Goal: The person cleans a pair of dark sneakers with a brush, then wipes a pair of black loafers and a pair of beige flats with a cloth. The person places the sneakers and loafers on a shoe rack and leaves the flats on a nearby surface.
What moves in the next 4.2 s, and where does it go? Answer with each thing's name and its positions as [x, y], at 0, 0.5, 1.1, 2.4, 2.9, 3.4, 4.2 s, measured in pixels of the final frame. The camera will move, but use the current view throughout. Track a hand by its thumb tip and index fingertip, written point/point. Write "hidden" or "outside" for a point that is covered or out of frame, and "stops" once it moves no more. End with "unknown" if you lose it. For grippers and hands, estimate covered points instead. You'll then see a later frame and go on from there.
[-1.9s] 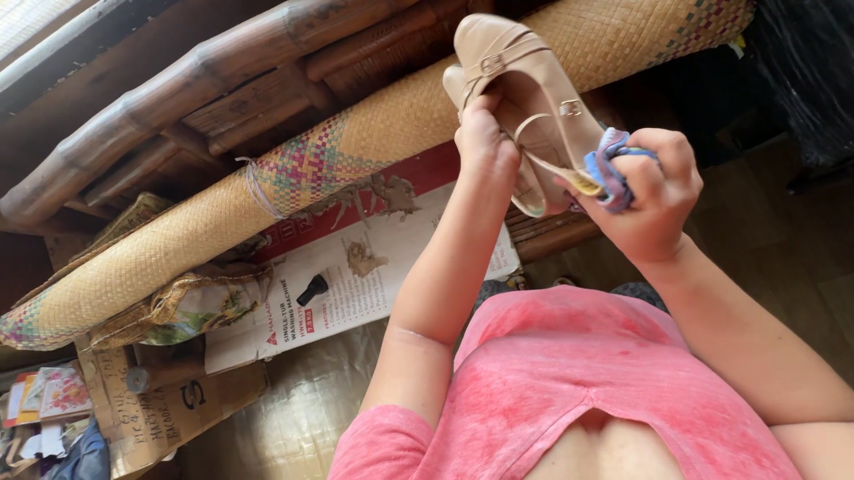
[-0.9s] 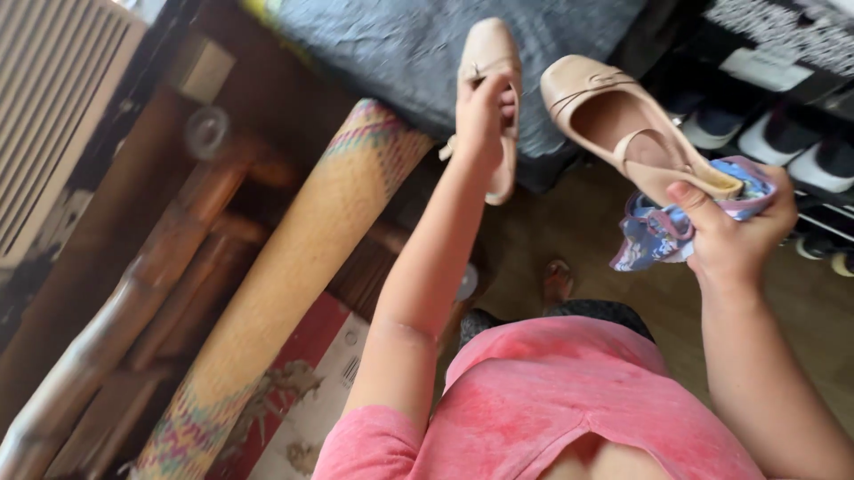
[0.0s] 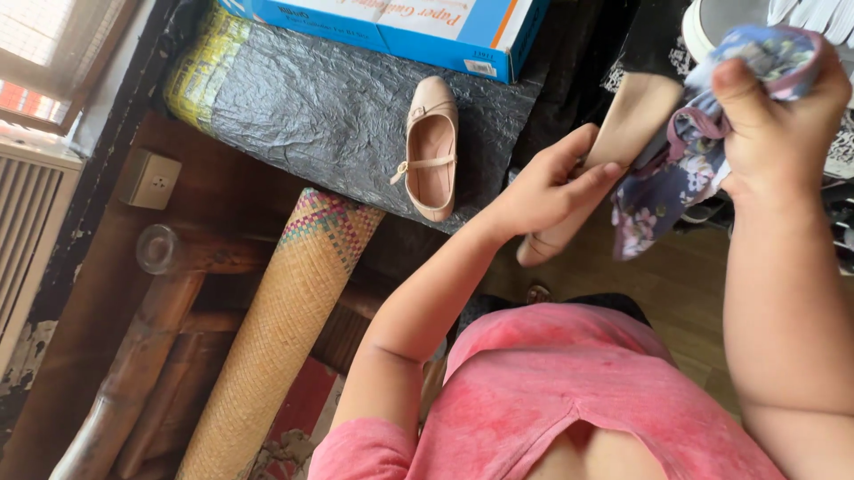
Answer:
beige flat shoe with strap: [611, 153] [590, 177] [542, 139] [592, 150] [596, 138] [633, 89] [701, 104]
blue floral cloth: [694, 133] [601, 110] [616, 160] [664, 114] [676, 119] [629, 138] [643, 134]
left hand: [609, 178]/[608, 165] [527, 84]/[589, 55] [458, 40]/outside [603, 178]/[629, 137] [596, 172]/[613, 136] [578, 169]/[578, 76] [525, 150]/[553, 69]
right hand: [720, 79]/[753, 48] [579, 143]/[597, 134] [578, 164]/[633, 121] [653, 128]/[646, 100] [670, 112]/[663, 86] [628, 150]/[628, 128] [639, 139]/[651, 111]

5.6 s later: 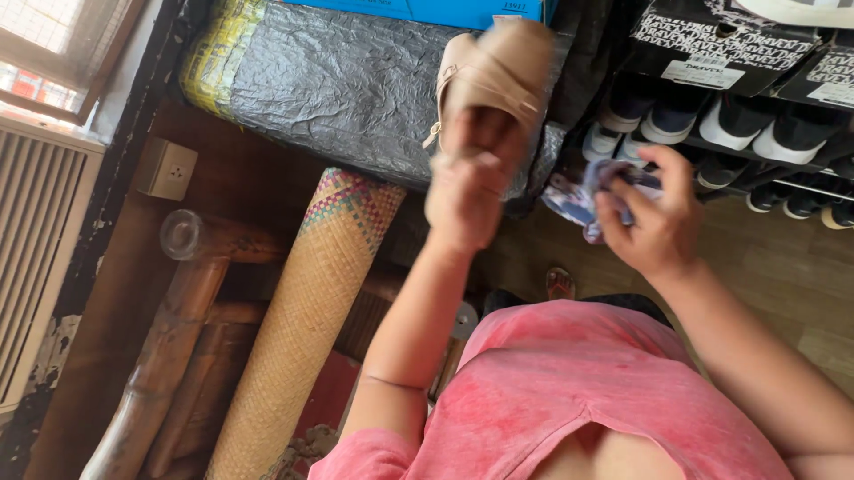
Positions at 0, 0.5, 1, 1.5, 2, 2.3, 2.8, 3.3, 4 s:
beige flat shoe with strap: hidden [431, 92] [413, 106] stops
beige flat shoe with strap: [451, 93] [451, 93] [493, 116] [518, 106] [560, 126] [562, 137] [576, 108] [583, 109] [580, 124]
blue floral cloth: [594, 193] [594, 227] [615, 235] [629, 235] [641, 124] [636, 114] [645, 103] [650, 92] [638, 162]
left hand: [490, 170]/[489, 100] [412, 72]/[416, 67] [484, 109]/[494, 108] [507, 118]/[513, 120] [534, 147]/[607, 133] [552, 167]/[619, 136] [476, 140]/[563, 120] [498, 136]/[586, 132] [479, 126]/[570, 113]
right hand: [604, 193]/[613, 180] [595, 217]/[602, 192] [620, 225]/[621, 210] [639, 223]/[646, 205] [622, 128]/[628, 99] [615, 134]/[620, 109] [616, 123]/[628, 92] [630, 97]/[641, 61] [625, 162]/[635, 136]

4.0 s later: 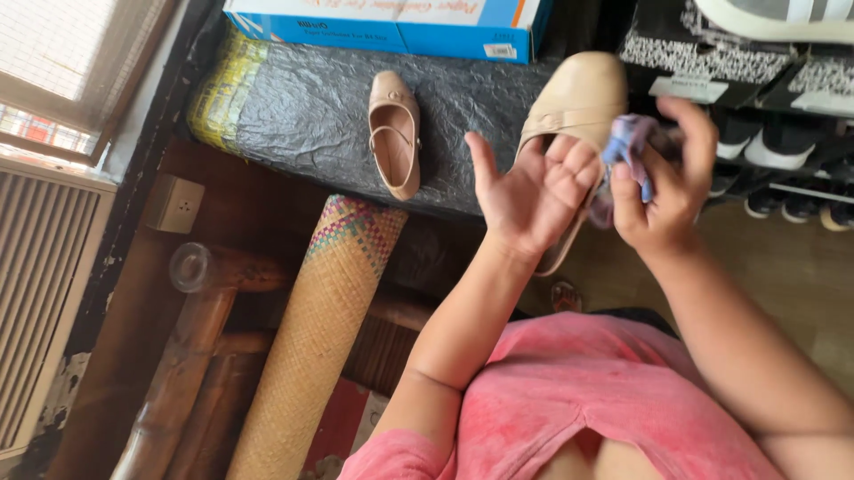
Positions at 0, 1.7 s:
beige flat shoe with strap: [567, 144] [556, 159]
left hand: [465, 128]/[556, 108] [609, 163]/[617, 121]
right hand: [617, 154]/[625, 127] [582, 172]/[577, 173]

